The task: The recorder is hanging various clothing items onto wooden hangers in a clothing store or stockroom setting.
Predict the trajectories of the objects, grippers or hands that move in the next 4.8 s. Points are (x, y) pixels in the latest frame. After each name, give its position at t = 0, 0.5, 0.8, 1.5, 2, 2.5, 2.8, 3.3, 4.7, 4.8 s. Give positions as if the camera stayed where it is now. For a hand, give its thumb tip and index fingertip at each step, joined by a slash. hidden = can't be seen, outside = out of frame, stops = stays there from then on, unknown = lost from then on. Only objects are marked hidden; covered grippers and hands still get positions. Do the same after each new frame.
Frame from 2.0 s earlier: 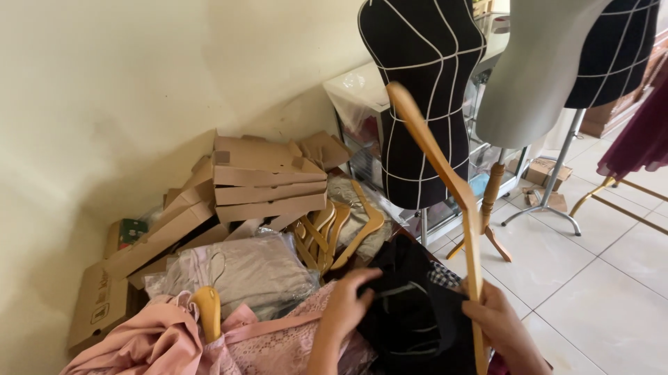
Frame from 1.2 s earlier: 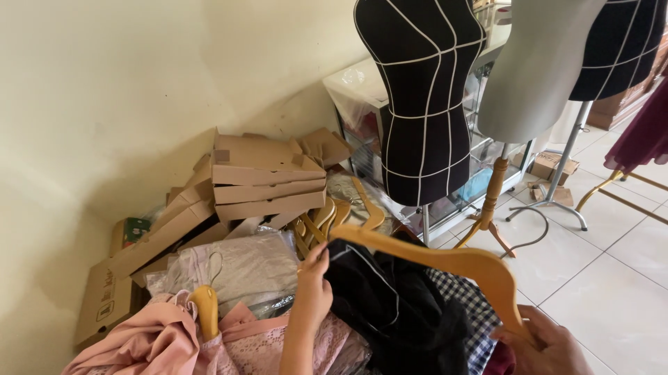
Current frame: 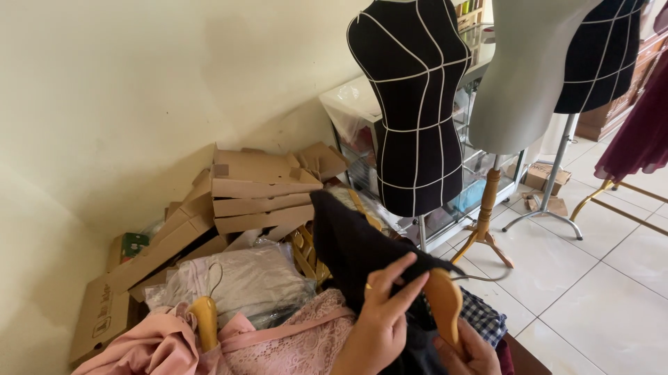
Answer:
wooden hanger: (444, 297) (471, 292) (481, 271) (477, 201) (467, 205) (301, 315) (293, 313) hidden (319, 319) (319, 318)
black garment: (365, 260) (379, 224) (397, 211) (411, 254) (409, 254) (360, 272) (350, 297) (355, 312) (357, 301) (357, 300)
left hand: (402, 310)/(427, 277) (389, 292)/(360, 266) (363, 306)/(356, 264) (375, 358)/(362, 310) (363, 359)/(358, 322) (253, 365)/(236, 338) outside outside (359, 336)/(361, 333) (357, 335)/(360, 334)
right hand: (440, 344)/(446, 317) (438, 333)/(438, 321) (427, 317)/(432, 301) (422, 244)/(430, 239) (416, 248)/(428, 247) (326, 356)/(336, 342) (304, 367)/(326, 362) outside (366, 349)/(370, 332) (367, 350)/(373, 333)

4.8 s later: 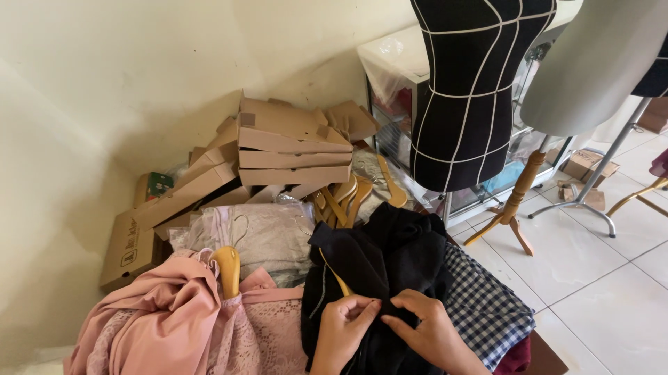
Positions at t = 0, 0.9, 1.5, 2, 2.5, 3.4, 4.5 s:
wooden hanger: (340, 282) (329, 257) hidden hidden (351, 262) stops
black garment: (381, 271) (407, 295) (414, 297) (424, 293) (410, 294) (414, 289) (414, 284)
left hand: (377, 305)/(380, 304) (346, 275)/(340, 281) (373, 295)/(366, 278) (383, 307)/(379, 288) (344, 308)/(337, 291) (358, 308)/(351, 302) (358, 308)/(356, 306)
right hand: (386, 320)/(393, 305) (481, 293)/(481, 287) (438, 292)/(446, 267) (415, 314)/(421, 286) outside/(333, 347) (369, 318)/(371, 309) (372, 322)/(371, 315)

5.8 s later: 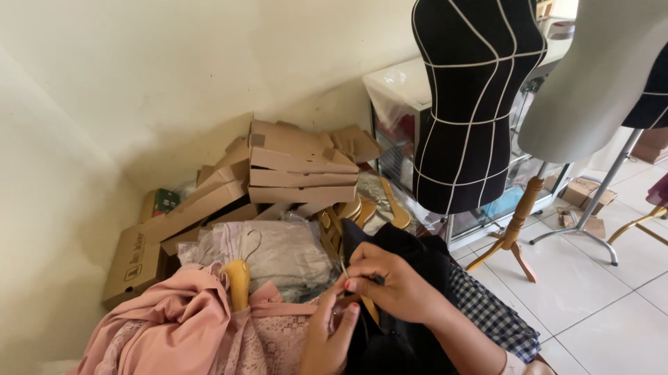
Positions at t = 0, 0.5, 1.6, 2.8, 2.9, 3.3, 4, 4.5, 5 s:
wooden hanger: (364, 303) (358, 292) (347, 286) (351, 273) (355, 273) (359, 295) (450, 257) (463, 244) (498, 209)
black garment: (407, 328) (414, 287) (396, 283) (429, 291) (430, 292) (419, 297) (409, 290) (420, 298) (412, 252)
left hand: (353, 303)/(347, 279) (340, 272)/(346, 269) (318, 269)/(334, 269) (318, 249)/(326, 254) (324, 249)/(332, 255) (343, 249)/(352, 243) (339, 245)/(338, 228) (324, 245)/(326, 243) (348, 311)/(348, 278)
right hand: (347, 284)/(341, 283) (401, 327)/(399, 316) (419, 343)/(409, 322) (495, 296)/(490, 293) (497, 283)/(489, 292) (469, 300)/(462, 305) (528, 324)/(523, 302) (513, 309)/(523, 286) (514, 286)/(514, 268)

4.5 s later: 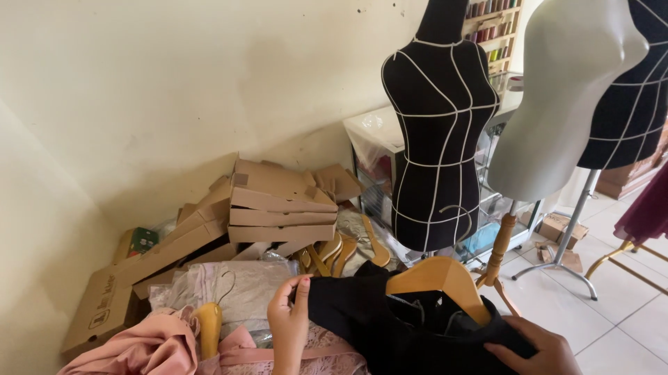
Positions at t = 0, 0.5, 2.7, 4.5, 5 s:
wooden hanger: (440, 277) (472, 243) hidden (209, 364) (209, 364)
black garment: (402, 333) (393, 286) (110, 251) hidden outside
left hand: (306, 280)/(309, 279) (330, 348)/(331, 314) (206, 348)/(202, 330) unknown
right hand: (493, 343)/(501, 319) (491, 319)/(491, 301) outside outside/(344, 364) outside

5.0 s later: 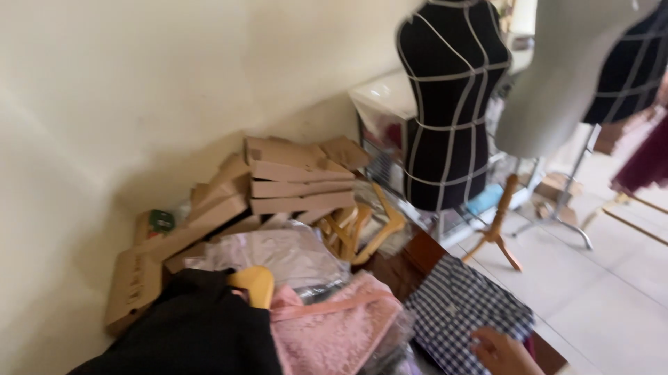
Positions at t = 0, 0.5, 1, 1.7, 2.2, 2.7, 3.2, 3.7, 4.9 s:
blue and white checkered shirt: (464, 310) (477, 309) (482, 321) (566, 291) (431, 320) (331, 339) (328, 350) (309, 351) (310, 337)
right hand: (472, 349)/(473, 339) (493, 339)/(494, 324) (447, 333)/(459, 320) (513, 369)/(512, 370) (407, 289)/(410, 278) outside/(332, 373) (327, 348)/(329, 336) (321, 344)/(323, 339) (322, 355)/(320, 348)

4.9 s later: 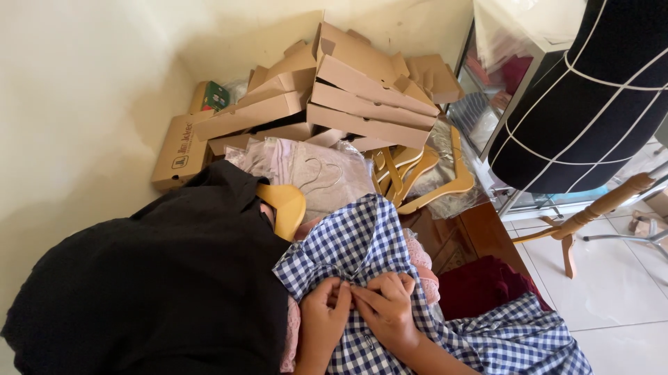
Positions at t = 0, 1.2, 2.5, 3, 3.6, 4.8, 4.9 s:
left hand: (349, 283)/(351, 287) (347, 287)/(355, 298) (353, 292)/(357, 290) (353, 287)/(350, 291) (350, 287)/(352, 286) (353, 307)/(353, 304) (368, 330)/(366, 324)
right hand: (357, 295)/(357, 289) (359, 295)/(366, 288) (356, 300)/(366, 292) (359, 297)/(364, 289) (360, 296)/(366, 288) (378, 350)/(391, 340) (381, 344)/(393, 337)

